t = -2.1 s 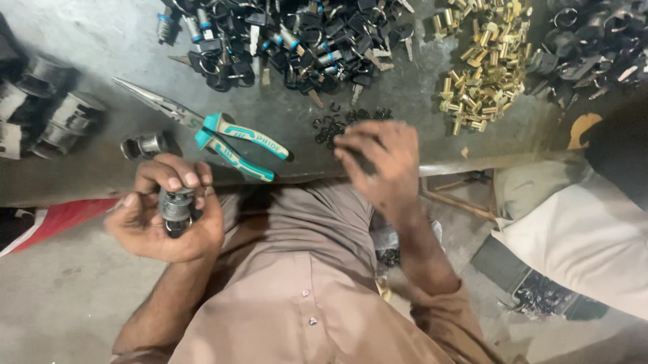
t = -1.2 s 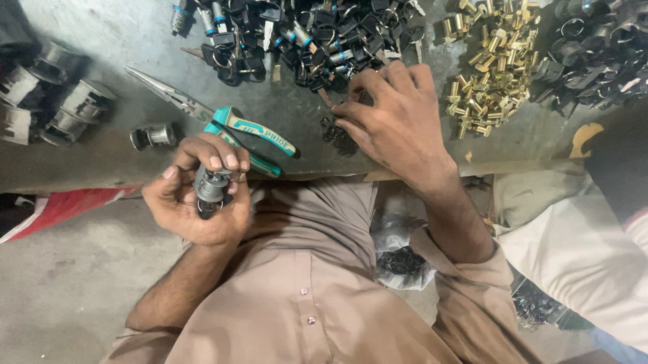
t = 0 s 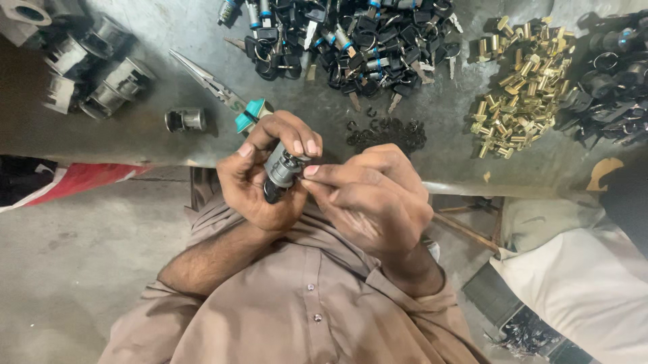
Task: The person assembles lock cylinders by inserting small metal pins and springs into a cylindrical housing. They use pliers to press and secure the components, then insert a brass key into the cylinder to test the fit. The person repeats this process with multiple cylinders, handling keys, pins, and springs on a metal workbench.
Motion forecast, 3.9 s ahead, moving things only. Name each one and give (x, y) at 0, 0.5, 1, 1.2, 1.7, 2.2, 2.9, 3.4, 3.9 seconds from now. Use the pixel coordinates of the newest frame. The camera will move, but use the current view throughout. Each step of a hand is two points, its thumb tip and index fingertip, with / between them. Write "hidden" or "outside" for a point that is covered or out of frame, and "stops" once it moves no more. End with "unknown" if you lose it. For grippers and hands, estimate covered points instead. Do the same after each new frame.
grey metal lock cylinder with black key: (283, 169) (277, 177) (252, 165) (219, 144) (201, 165) (235, 171) (259, 182) (256, 188) (268, 189)
teal-handled needle-nose pliers: (246, 111) (246, 111) (246, 111) (246, 111) (318, 165) (330, 193) (348, 201) (350, 202) (356, 204)
left hand: (236, 147)/(294, 156) (233, 159)/(292, 168) (198, 145)/(256, 148) (167, 126)/(219, 122) (136, 143)/(203, 150) (174, 140)/(243, 159) (208, 150)/(270, 174) (289, 177)/(222, 160) (216, 153)/(292, 194)
right hand: (302, 176)/(339, 188) (295, 182)/(336, 200) (261, 235)/(272, 204) (292, 181)/(299, 159) (339, 181)/(316, 173) (346, 227)/(332, 215) (363, 232)/(354, 213) (364, 234)/(357, 216) (365, 237)/(374, 174)

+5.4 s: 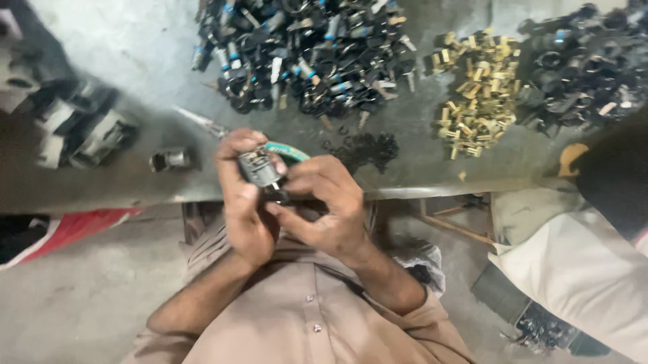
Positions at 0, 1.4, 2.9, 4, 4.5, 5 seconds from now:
grey metal lock cylinder with black key: (261, 170) (302, 199) (286, 196) (253, 218) (260, 221) (270, 212)
teal-handled needle-nose pliers: (255, 145) (255, 145) (255, 145) (368, 217) (384, 216) (393, 218)
left hand: (249, 183)/(253, 146) (294, 209)/(296, 176) (267, 205)/(274, 176) (226, 221)/(251, 199) (235, 227)/(264, 201) (250, 215)/(278, 190)
right hand: (270, 205)/(288, 188) (306, 212)/(333, 204) (330, 218)/(323, 179) (365, 230)/(378, 212) (405, 212)/(414, 211) (450, 224)/(439, 224)

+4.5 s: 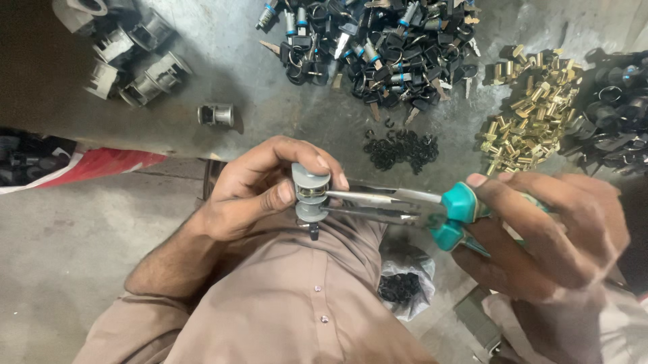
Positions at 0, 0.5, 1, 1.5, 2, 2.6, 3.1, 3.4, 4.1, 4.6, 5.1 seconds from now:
grey metal lock cylinder with black key: (311, 193) (320, 187) (313, 190) (313, 177) (323, 186) (327, 181) (318, 170) (322, 178) (274, 156) (296, 178) (302, 196)
teal-handled needle-nose pliers: (441, 214) (454, 218) (445, 222) (455, 208) (452, 219) (436, 223) (430, 206) (442, 215) (438, 191) (419, 200) (409, 206)
left hand: (287, 193)/(317, 174) (301, 186)/(331, 166) (298, 187)/(329, 167) (294, 187)/(315, 151) (316, 205)/(324, 159) (324, 190)/(334, 157) (312, 181)/(320, 147) (318, 188)/(327, 155) (259, 157)/(277, 125) (275, 174)/(302, 146) (282, 190)/(315, 164)
right hand: (452, 216)/(464, 216) (499, 237)/(490, 234) (509, 225)/(496, 227) (486, 226)/(499, 215) (502, 237)/(491, 235) (503, 255)/(484, 237) (477, 226)/(483, 211) (493, 236)/(481, 219) (436, 206)/(448, 183) (410, 201)/(425, 199) (409, 202)/(424, 200)

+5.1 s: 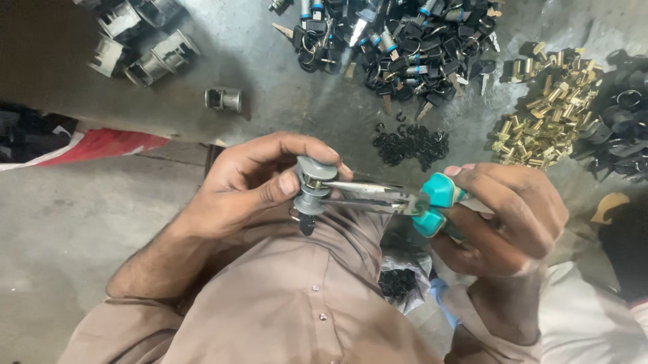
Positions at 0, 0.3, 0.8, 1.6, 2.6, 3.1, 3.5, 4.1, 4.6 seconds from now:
grey metal lock cylinder with black key: (313, 188) (319, 192) (323, 195) (252, 138) (335, 161) (339, 185) (342, 158) (333, 179) (338, 172)
teal-handled needle-nose pliers: (426, 204) (437, 211) (442, 215) (420, 183) (302, 95) stops
left hand: (292, 181)/(327, 156) (298, 184)/(335, 160) (302, 186)/(337, 168) (229, 133)/(251, 110) (323, 165)/(329, 142) (322, 187)/(331, 169) (332, 173)/(328, 139) (325, 197)/(336, 157) (329, 188)/(342, 141)
right hand: (422, 200)/(438, 198) (438, 201)/(456, 202) (447, 210)/(469, 209) (409, 200)/(422, 175) (332, 187)/(356, 162) (352, 199)/(324, 218) (339, 185)/(355, 163) (363, 197)/(331, 215) (364, 196)/(342, 191)

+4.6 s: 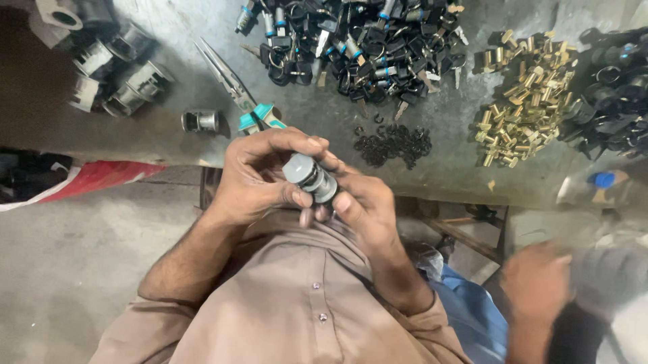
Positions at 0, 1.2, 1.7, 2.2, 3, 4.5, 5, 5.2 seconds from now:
grey metal lock cylinder with black key: (313, 180) (310, 184) (309, 147) (225, 135) (279, 152) (310, 183) (315, 194) (319, 195)
teal-handled needle-nose pliers: (254, 114) (254, 114) (254, 114) (257, 115) (385, 171) (426, 201) (448, 224) (453, 229)
left hand: (305, 197)/(313, 150) (297, 192)/(321, 122) (303, 163)/(293, 103) (211, 155)/(201, 107) (251, 155)/(275, 112) (298, 182)/(314, 151) (303, 195)/(319, 162) (308, 196)/(324, 164)
right hand: (339, 201)/(322, 198) (338, 202)/(326, 243) (314, 176)/(334, 151) (254, 179)/(265, 130) (369, 204)/(374, 161) (441, 197)/(463, 192) (443, 219)/(487, 205) (451, 222)/(499, 209)

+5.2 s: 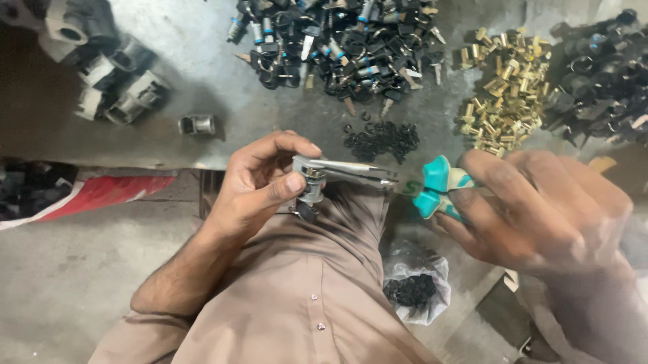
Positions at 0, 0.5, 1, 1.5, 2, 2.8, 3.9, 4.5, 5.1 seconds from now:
grey metal lock cylinder with black key: (309, 182) (266, 154) (253, 113) (280, 128) (292, 163) (306, 176) (304, 175) (170, 129) (232, 142)
teal-handled needle-nose pliers: (422, 186) (405, 186) (346, 207) (372, 186) (380, 183) (400, 184) (407, 181) (387, 197) outside
left hand: (298, 182)/(312, 154) (247, 155)/(262, 129) (238, 107)/(262, 90) (254, 122)/(281, 99) (272, 166)/(293, 135) (290, 172)/(314, 150) (289, 167)/(308, 149) (150, 132)/(158, 121) (221, 137)/(234, 124)
right hand: (434, 199)/(476, 182) (392, 215)/(401, 187) (348, 231)/(331, 209) (367, 209)/(358, 193) (377, 201)/(388, 187) (406, 190)/(435, 196) (421, 191)/(452, 177) (380, 221)/(379, 202) (641, 224)/(598, 191)

